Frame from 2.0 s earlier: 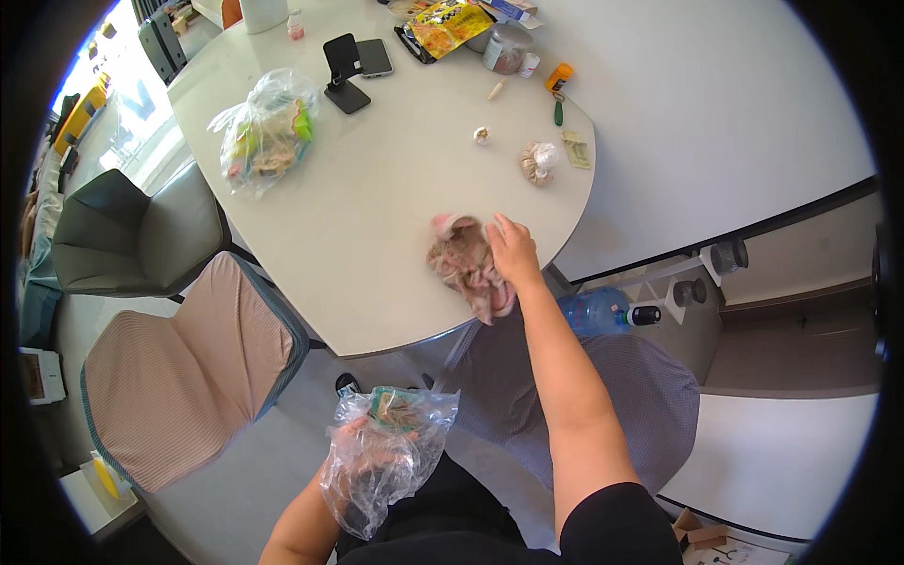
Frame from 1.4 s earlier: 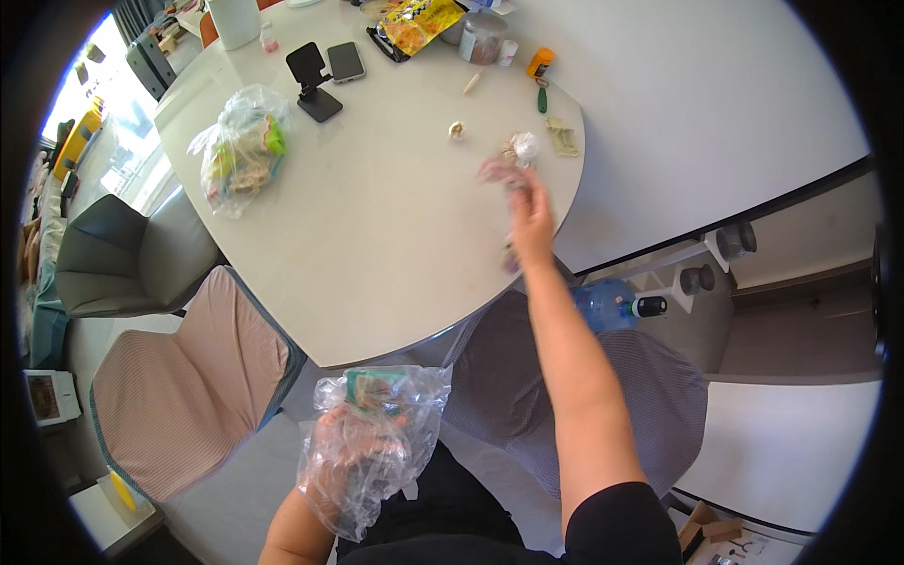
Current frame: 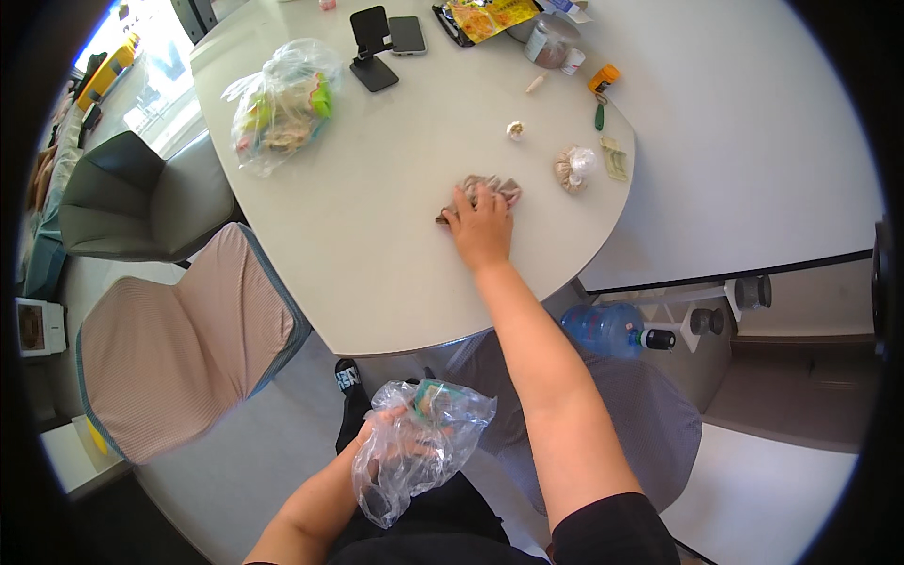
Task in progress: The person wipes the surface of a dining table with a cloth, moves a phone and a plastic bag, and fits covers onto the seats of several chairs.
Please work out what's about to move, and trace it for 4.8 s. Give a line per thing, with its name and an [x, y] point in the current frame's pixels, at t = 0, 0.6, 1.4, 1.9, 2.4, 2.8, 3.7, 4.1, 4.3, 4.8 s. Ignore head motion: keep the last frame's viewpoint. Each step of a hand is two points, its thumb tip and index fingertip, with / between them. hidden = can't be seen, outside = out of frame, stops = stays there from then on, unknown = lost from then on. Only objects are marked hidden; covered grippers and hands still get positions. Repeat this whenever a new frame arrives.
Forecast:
pink-brown wiping cloth: [483, 195] [551, 217] [448, 287] [536, 253] [511, 276] [539, 262] [501, 308] [503, 291] [510, 248] [512, 249]
clear plastic bag with teal wrapper: [420, 442] [418, 417] [392, 417] [394, 418] [400, 434] [413, 442] [412, 430] [402, 425] [409, 427] [405, 432]
left hand: [402, 403]/[435, 399] [401, 376]/[430, 375] [369, 376]/[398, 372] [373, 380]/[401, 375] [382, 395]/[411, 395] [401, 398]/[433, 403] [394, 383]/[433, 384] [383, 377]/[422, 373] [388, 379]/[428, 377] [384, 383]/[424, 380]
right hand: [444, 221]/[453, 197] [532, 226]/[531, 218] [431, 317]/[420, 297] [530, 255]/[539, 242] [492, 291]/[494, 282] [541, 268]/[536, 264] [499, 315]/[494, 314] [502, 301]/[494, 301] [505, 261]/[502, 260] [512, 261]/[507, 259]

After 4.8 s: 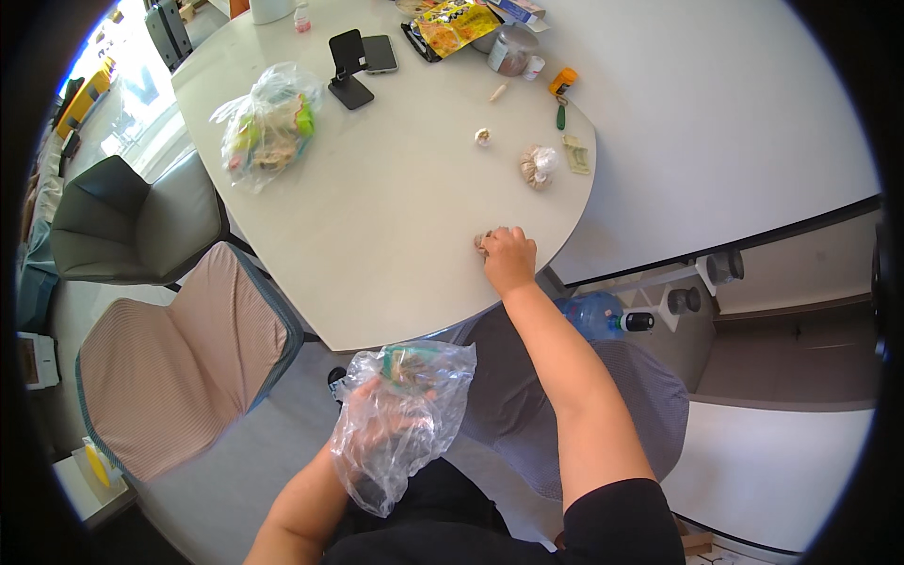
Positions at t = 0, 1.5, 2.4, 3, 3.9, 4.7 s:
pink-brown wiping cloth: [486, 243] [485, 300] [389, 349] [398, 259] [524, 109] [506, 117]
clear plastic bag with teal wrapper: [403, 418] [398, 399] [385, 426] [310, 380] [441, 232] [397, 210]
left hand: [379, 374]/[415, 368] [384, 365]/[408, 361] [365, 389]/[388, 382] [281, 329]/[322, 325] [437, 175]/[463, 181] [377, 148]/[408, 162]
right hand: [487, 254]/[482, 253] [477, 307]/[487, 293] [398, 350]/[380, 335] [405, 277]/[398, 254] [517, 120]/[518, 110] [500, 138]/[504, 124]

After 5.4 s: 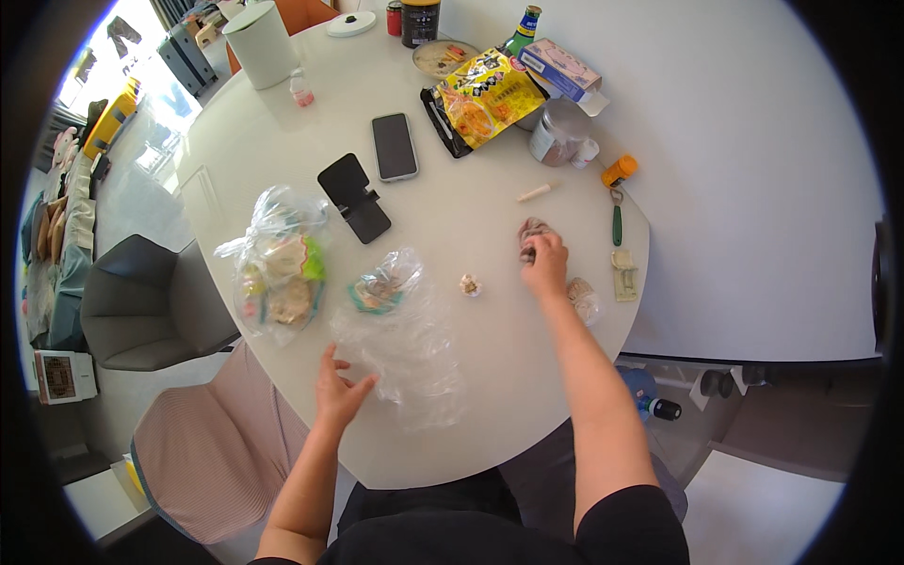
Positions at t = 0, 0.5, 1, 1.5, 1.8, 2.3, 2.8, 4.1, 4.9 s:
pink-brown wiping cloth: [533, 237] [495, 269] [461, 223] [474, 232] [474, 232] [474, 232] [474, 232] [468, 228] [395, 301]
clear plastic bag with teal wrapper: [400, 336] [420, 330] [449, 338] [434, 367] [433, 389] [440, 385] [425, 372] [368, 378] [375, 367]
left hand: [368, 377]/[329, 344] [369, 282]/[359, 263] [393, 297]/[372, 267] [379, 327]/[381, 321] [381, 375]/[373, 346] [396, 401]/[383, 345] [385, 393]/[383, 367] [353, 389]/[342, 374] [337, 198]/[325, 192]
right hand: [533, 259]/[530, 243] [511, 262]/[502, 247] [466, 234]/[457, 207] [444, 326]/[437, 312] [420, 364]/[418, 331] [458, 427]/[484, 346] [462, 391]/[471, 347] [457, 262]/[476, 236] [409, 302]/[402, 280]

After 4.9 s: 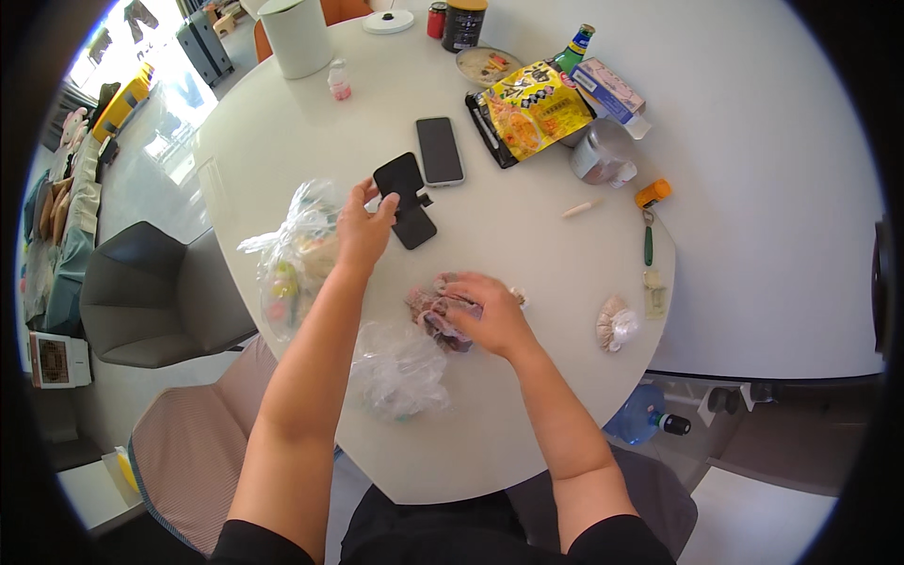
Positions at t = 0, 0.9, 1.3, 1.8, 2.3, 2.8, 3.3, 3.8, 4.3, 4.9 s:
pink-brown wiping cloth: [444, 311] [452, 311] [436, 309] [437, 309] [460, 303] [460, 303] [460, 303] [453, 174] [429, 252] [431, 239]
black phone stand: [405, 201] [547, 208] stops
smartphone: [439, 151] [439, 151] [439, 151] [440, 147] [538, 152] [574, 180] [561, 184] stops
left hand: [388, 198]/[373, 191] [485, 186]/[479, 168] [422, 222]/[404, 209] [462, 182]/[418, 153] [522, 204]/[503, 150] [524, 176]/[563, 162] [453, 233]/[466, 201] [436, 340]/[428, 292] [414, 315]/[391, 295] [413, 373]/[409, 333]
right hand: [460, 313]/[453, 290] [537, 233]/[559, 214] [451, 326]/[438, 289] [444, 313]/[432, 291] [567, 248]/[565, 230] [633, 205]/[602, 193] [496, 289]/[500, 268] [463, 193]/[460, 169] [442, 254]/[429, 244] [438, 255]/[424, 244]

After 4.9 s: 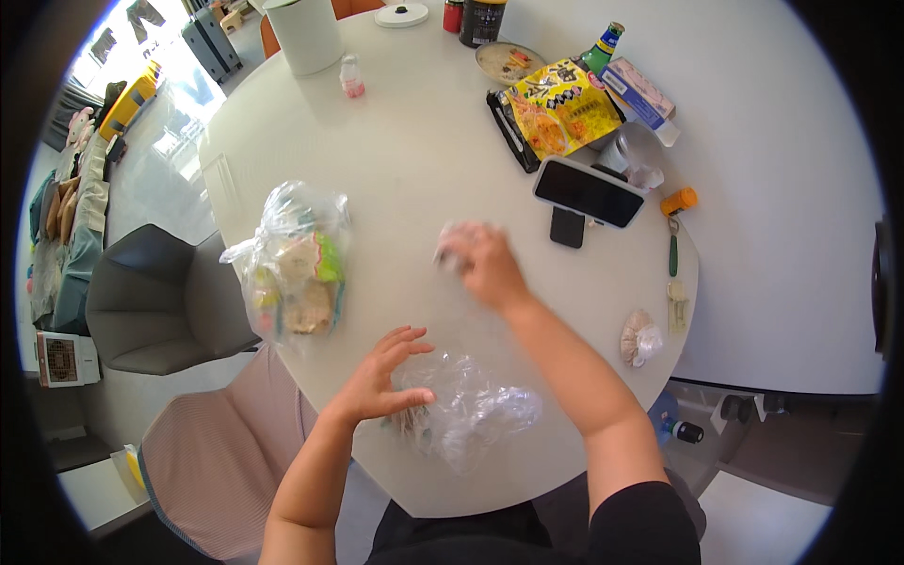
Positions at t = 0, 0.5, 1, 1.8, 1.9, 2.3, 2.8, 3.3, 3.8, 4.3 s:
pink-brown wiping cloth: [455, 249] [469, 351] [575, 337] [544, 352] [518, 385] [633, 406] [575, 431] [578, 295] [488, 427] [392, 454]
clear plastic bag with teal wrapper: [459, 410] [424, 441] [407, 326] stops
left hand: [436, 394]/[431, 351] [387, 417]/[397, 415] [370, 318]/[372, 304] [410, 456]/[390, 433] [410, 461]/[401, 441] [420, 447]/[422, 425] [442, 449]/[444, 429] [424, 477]/[425, 458] [461, 484]/[460, 460] [321, 444]/[342, 435]
right hand: [461, 265]/[447, 254] [462, 371]/[449, 365] [560, 347]/[554, 331] [533, 370]/[528, 374] [512, 405]/[507, 411] [616, 419]/[615, 415] [552, 441]/[554, 438] [580, 303]/[580, 281] [510, 433]/[498, 422] [415, 464]/[392, 461]

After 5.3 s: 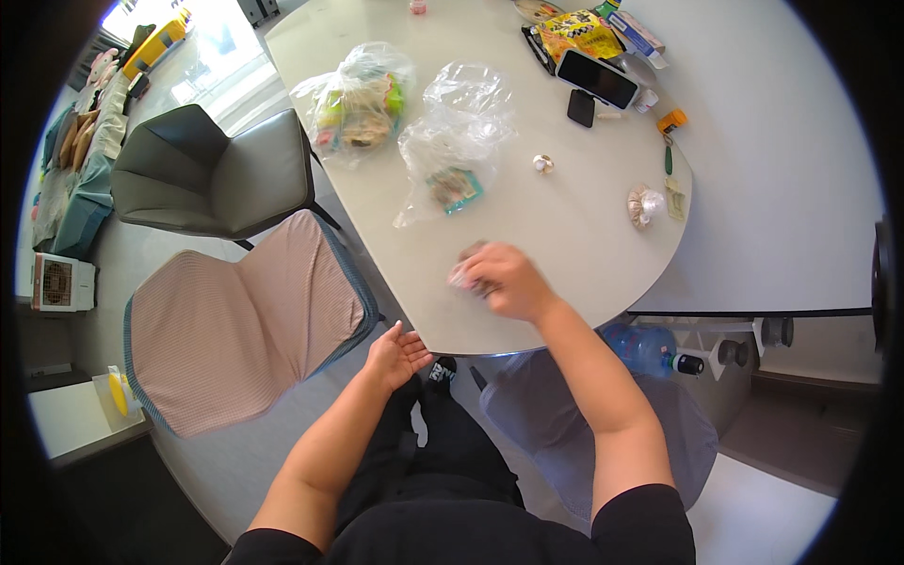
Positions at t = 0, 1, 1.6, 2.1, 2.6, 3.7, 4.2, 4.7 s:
pink-brown wiping cloth: [473, 270] [412, 324] [397, 335] [470, 273] [413, 276] [468, 307] stops
left hand: [396, 322]/[424, 334] [422, 314]/[440, 324] [406, 316]/[422, 324] [395, 309]/[414, 326] [377, 297]/[399, 303] [503, 382]/[515, 396] [577, 464]/[585, 476] [594, 456]/[585, 460]
right hand: [495, 279]/[480, 279] [430, 344]/[416, 339] [421, 358]/[406, 348] [468, 295]/[461, 280] [412, 299]/[404, 286] [620, 428]/[615, 432] [680, 495]/[678, 489] [677, 484]/[676, 475]

